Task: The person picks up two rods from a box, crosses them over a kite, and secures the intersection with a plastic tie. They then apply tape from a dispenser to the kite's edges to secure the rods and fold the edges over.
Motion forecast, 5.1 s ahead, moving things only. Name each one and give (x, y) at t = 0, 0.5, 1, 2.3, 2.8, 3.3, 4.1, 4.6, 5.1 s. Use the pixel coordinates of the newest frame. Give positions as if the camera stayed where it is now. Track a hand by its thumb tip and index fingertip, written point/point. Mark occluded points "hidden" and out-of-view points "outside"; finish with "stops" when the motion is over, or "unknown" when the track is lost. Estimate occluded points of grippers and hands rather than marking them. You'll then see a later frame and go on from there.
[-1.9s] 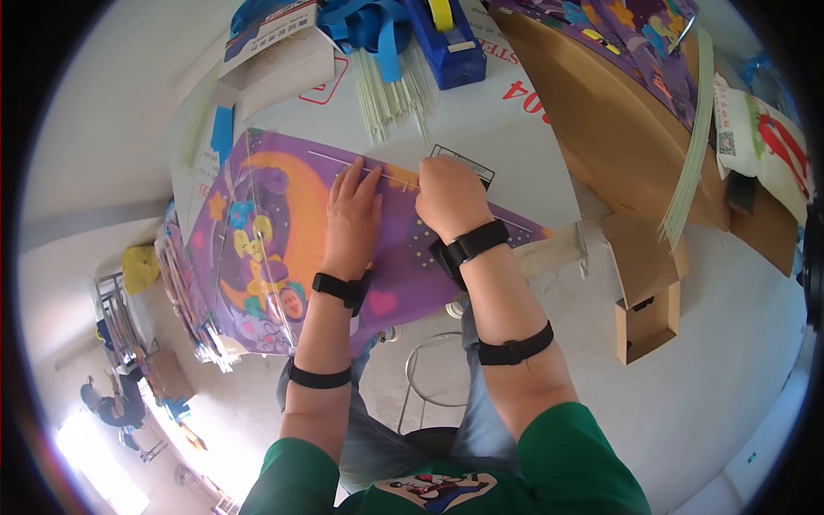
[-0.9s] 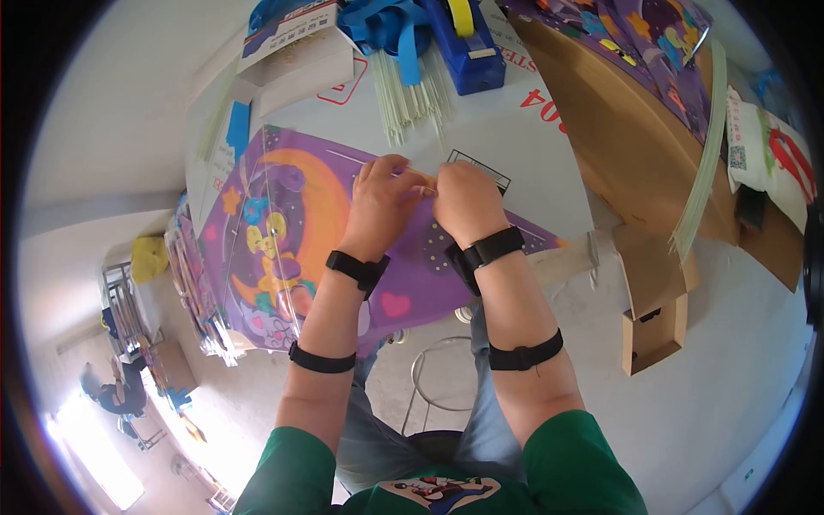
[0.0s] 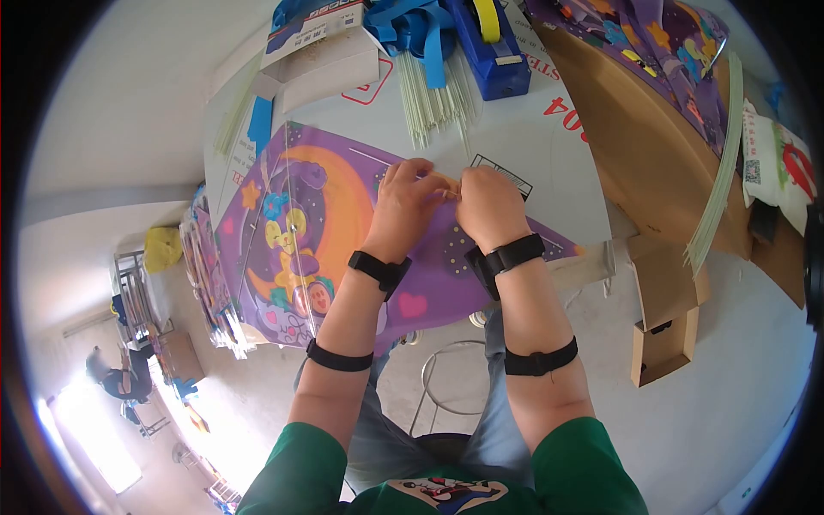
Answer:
thin white rod: (250, 232) (250, 232) (247, 260) (255, 282) (506, 288) (530, 295) (540, 278) (532, 282) (275, 244)
left hand: (436, 197)/(446, 184) (426, 199)/(428, 180) (255, 246)/(251, 242) (256, 299)/(254, 281) (509, 285)/(516, 267) (530, 256)/(534, 244) (536, 246)/(539, 232) (529, 251)/(533, 238) (274, 248)/(275, 236)
right hand: (463, 193)/(468, 192) (464, 187)/(468, 181) (491, 142)/(496, 122) (515, 62)/(522, 70) (562, 345)/(560, 347) (550, 390)/(547, 394) (546, 387)/(544, 391) (544, 389)/(541, 393) (549, 396)/(546, 399)

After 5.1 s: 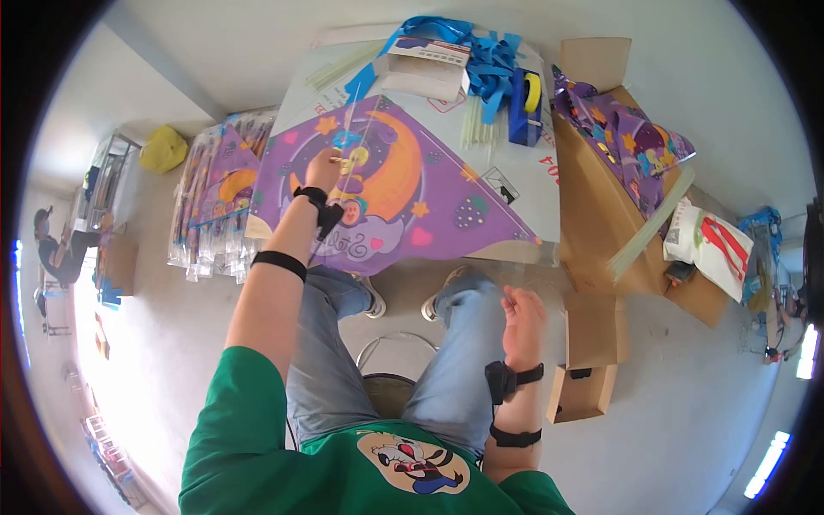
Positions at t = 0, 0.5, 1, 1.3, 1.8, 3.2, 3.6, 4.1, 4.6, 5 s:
thin white rod: (344, 158) (314, 171) stops
strip of clear tape: hidden hidden hidden hidden (530, 125) (469, 200) (470, 184) (481, 172) stops
left hand: (340, 162)/(342, 156) (308, 181)/(307, 175) (442, 149)/(438, 147) (514, 149)/(513, 152) (528, 126)/(524, 132) (374, 127)/(379, 123) (377, 120)/(376, 119) (400, 113)/(399, 110) (404, 115)/(403, 112) (402, 117)/(402, 117)
right hand: (520, 293)/(518, 295) (526, 297)/(525, 296) (540, 298)/(540, 294) (535, 300)/(534, 299) (537, 300)/(536, 302) (534, 295)/(535, 292) (544, 259)/(544, 258) (541, 241)/(542, 240) stops

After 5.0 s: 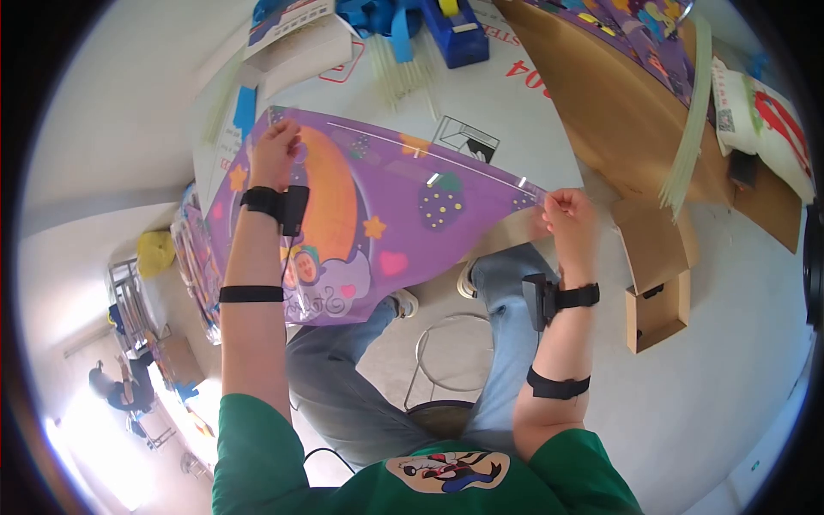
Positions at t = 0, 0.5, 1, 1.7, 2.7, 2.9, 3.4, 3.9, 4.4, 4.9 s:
purple cartoon kite: (330, 216) (330, 216) (330, 216) (330, 216) (330, 216) (330, 216) (324, 219) (310, 230) (290, 243) (311, 227)
strip of clear tape: (422, 145) (417, 146) (380, 150) (374, 152) (331, 192) (332, 187) (347, 150) (297, 135) (232, 142) (203, 163)
left hand: (293, 124)/(295, 122) (421, 224)/(428, 204) (487, 244)/(496, 210) (498, 188)/(501, 176) (487, 221)/(471, 177) (490, 222)/(477, 177) (490, 222)/(476, 176) (481, 225)/(468, 179) (448, 224)/(440, 184) (418, 210)/(403, 165)
right hand: (549, 199)/(550, 200) (545, 198)/(546, 197) (494, 166)/(496, 166) (489, 191)/(492, 192) (403, 162)/(408, 162) (386, 144)/(392, 144) (293, 84)/(296, 89) (192, 60)/(196, 59) (138, 93)/(142, 95) (103, 103)/(107, 107)

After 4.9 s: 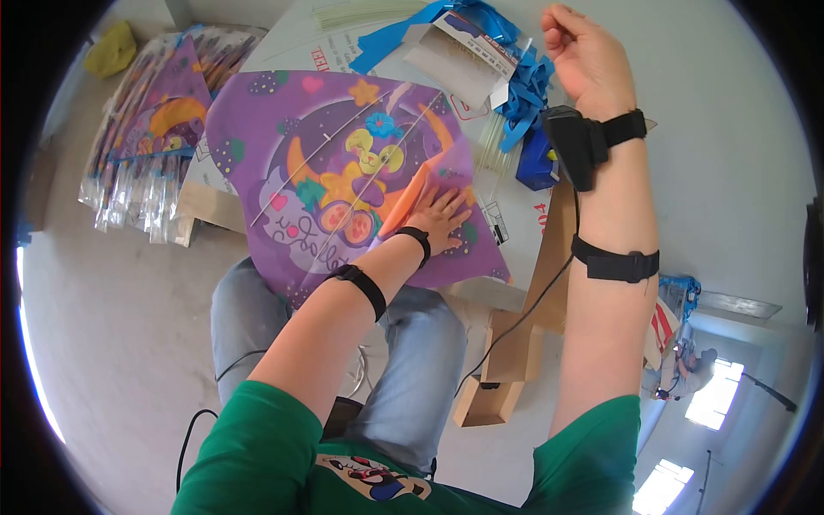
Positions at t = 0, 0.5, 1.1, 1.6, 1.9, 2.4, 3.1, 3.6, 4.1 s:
purple cartoon kite: (376, 191) (378, 192) (400, 213) (359, 187) (358, 179) stops
strip of clear tape: (502, 118) (559, 108) (662, 239) (654, 335) (644, 366) hidden hidden hidden hidden
left hand: (459, 245)/(468, 211) (458, 245)/(468, 211) (378, 202)/(372, 162) (362, 188)/(355, 150) (395, 211)/(399, 176) (476, 199)/(480, 193) (482, 193)/(479, 187) (483, 187)/(485, 184) (485, 198)/(484, 199)
right hand: (562, 7)/(558, 12) (764, 86)/(754, 73) (749, 346)/(746, 339) (699, 399)/(698, 395) (683, 407)/(682, 405) (666, 422)/(664, 423) (652, 424)/(649, 428) (649, 432)/(648, 433) (646, 431)/(645, 431)

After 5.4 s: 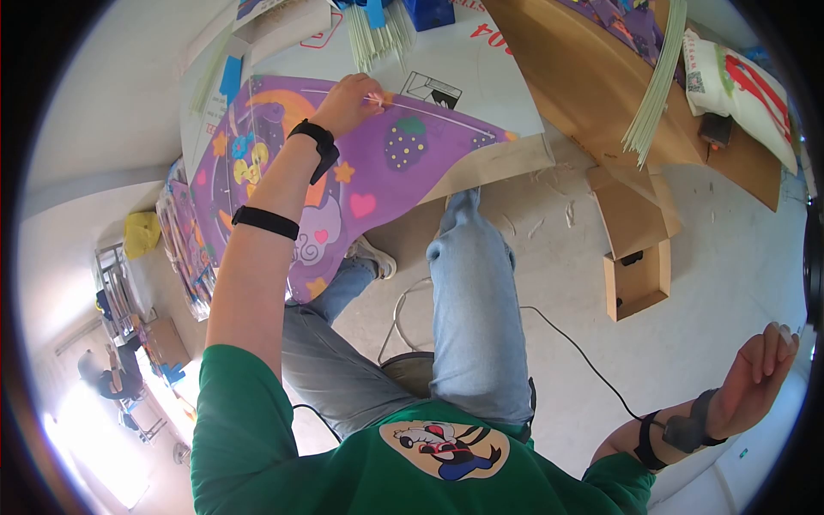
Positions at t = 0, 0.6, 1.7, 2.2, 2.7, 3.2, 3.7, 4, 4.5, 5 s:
right hand: (789, 352)/(781, 366) (785, 377)/(779, 387) (779, 373)/(774, 378) (777, 368)/(772, 377) (778, 366)/(769, 374) (774, 366)/(767, 373) (774, 360)/(766, 368) (774, 357)/(765, 365) (771, 355)/(763, 362) (767, 350)/(763, 354)

